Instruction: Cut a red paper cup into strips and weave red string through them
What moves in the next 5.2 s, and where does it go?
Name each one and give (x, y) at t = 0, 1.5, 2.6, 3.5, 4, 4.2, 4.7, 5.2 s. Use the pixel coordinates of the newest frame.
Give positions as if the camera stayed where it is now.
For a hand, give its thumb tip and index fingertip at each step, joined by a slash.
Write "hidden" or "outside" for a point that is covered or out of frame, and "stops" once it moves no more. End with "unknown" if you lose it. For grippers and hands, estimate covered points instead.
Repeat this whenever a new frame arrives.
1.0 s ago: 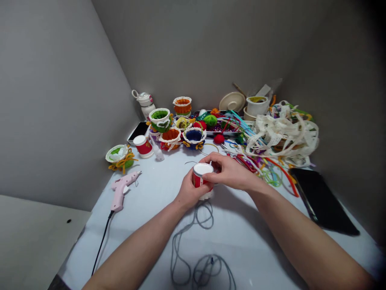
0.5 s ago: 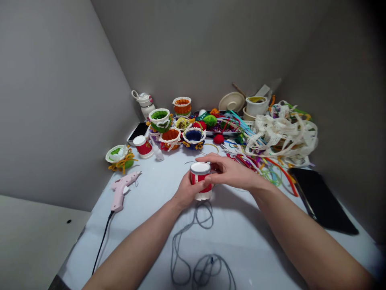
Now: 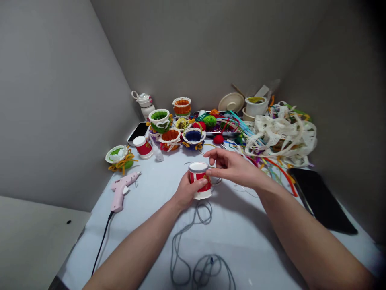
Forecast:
left hand: (208, 180)/(205, 172) (216, 188)/(210, 172) (210, 189)/(208, 172) (211, 194)/(210, 175) (217, 192)/(210, 179) (213, 189)/(209, 179) (208, 186)/(210, 180) (207, 184)/(211, 181)
right hand: (206, 173)/(204, 159) (204, 178)/(202, 168) (203, 182)/(195, 170) (204, 188)/(196, 176) (213, 186)/(202, 164) (211, 180)/(210, 168) (208, 168)/(217, 171) (208, 169)/(214, 172)

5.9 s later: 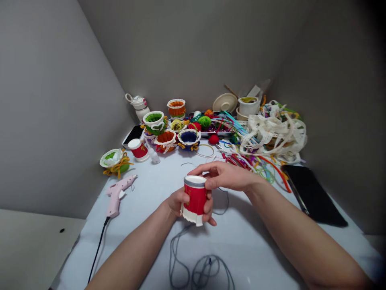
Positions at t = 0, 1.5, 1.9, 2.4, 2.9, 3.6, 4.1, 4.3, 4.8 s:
red paper cup: (195, 198) (200, 179) (198, 179) (195, 177) (194, 182) (194, 196) (199, 184) (198, 181) (196, 181)
left hand: (189, 200)/(205, 199) (212, 192)/(205, 172) (212, 190)/(204, 171) (210, 185)/(204, 176) (203, 185)/(206, 178) (190, 200)/(207, 197) (198, 177)/(206, 176) (199, 176)/(202, 172) (199, 173)/(199, 171)
right hand: (202, 189)/(188, 178) (199, 196)/(187, 166) (200, 195)/(188, 164) (204, 179)/(206, 171) (201, 169)/(206, 172) (200, 186)/(188, 179) (199, 170)/(196, 171) (199, 169)/(197, 159) (201, 164)/(202, 159)

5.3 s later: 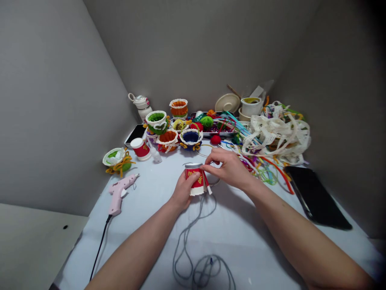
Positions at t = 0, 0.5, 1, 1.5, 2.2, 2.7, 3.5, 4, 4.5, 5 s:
red paper cup: (196, 179) (196, 179) (196, 180) (196, 185) (203, 182) (199, 180) (197, 182) (202, 184) (201, 180) (199, 179)
left hand: (201, 172)/(198, 170) (199, 172)/(197, 169) (196, 173)/(203, 175) (191, 174)/(206, 181) (204, 175)/(205, 169) (204, 174)/(203, 172) (196, 173)/(206, 176) (192, 171)/(212, 176) (203, 172)/(203, 171) (200, 170)/(203, 171)
right hand: (200, 164)/(208, 169) (203, 165)/(207, 170) (203, 168)/(206, 171) (202, 171)/(198, 167) (202, 170)/(205, 170) (203, 167)/(209, 168) (203, 167)/(206, 166) (204, 171)/(201, 171) (203, 166)/(205, 162) (204, 167)/(210, 168)

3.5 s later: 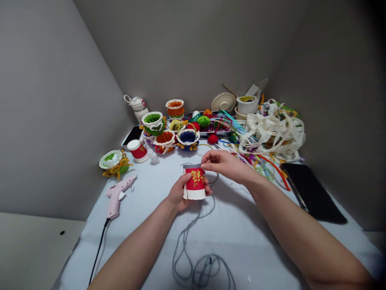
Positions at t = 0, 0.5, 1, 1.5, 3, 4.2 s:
red paper cup: (194, 182) (199, 184) (198, 180) (196, 179) (196, 181) (210, 194)
long gray string: (197, 251) (196, 251) (199, 250) (199, 249) (201, 248) (205, 260)
right hand: (200, 167)/(202, 166) (200, 171)/(198, 171) (200, 166)/(202, 162) (200, 167)/(206, 167) (203, 168)/(207, 168) (208, 181)/(204, 178)

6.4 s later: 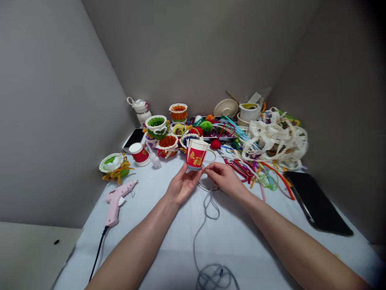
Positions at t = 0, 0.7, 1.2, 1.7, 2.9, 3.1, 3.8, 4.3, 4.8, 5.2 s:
red paper cup: (196, 155) (217, 173) (218, 176) (217, 173) (198, 160) (187, 155) (124, 177) (245, 242) (272, 221) (279, 218)
long gray string: (204, 250) (206, 266) (205, 265) (206, 265) (206, 261) (207, 260) (224, 279) outside (219, 277) (224, 274)
left hand: (186, 163)/(196, 160) (202, 177)/(209, 171) (204, 178)/(213, 173) (203, 174)/(214, 177) (187, 167)/(198, 162) (180, 164)/(190, 158) (124, 190)/(140, 174) (216, 246)/(230, 230) (216, 204)/(216, 195) (194, 175)/(197, 168)
right hand: (203, 169)/(205, 174) (207, 197)/(199, 170) (207, 197)/(200, 169) (206, 198)/(197, 169) (209, 176)/(204, 165) (208, 173)/(205, 177) (327, 209)/(319, 229) outside/(211, 219) (252, 252)/(239, 213) (257, 245)/(242, 216)

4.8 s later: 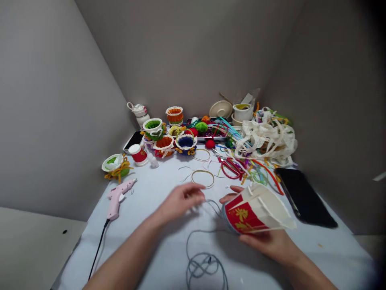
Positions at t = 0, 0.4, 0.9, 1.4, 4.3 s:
long gray string: (205, 259) (208, 255) (207, 255) (209, 257) (206, 273)
left hand: (205, 197)/(206, 190) (189, 172)/(192, 166) (184, 170)/(187, 171) (200, 165)/(199, 159) (173, 289)/(173, 284)
right hand: (235, 238)/(227, 205) (238, 231)/(228, 208) (239, 231)/(230, 209) (239, 230)/(232, 214) (233, 224)/(232, 203)

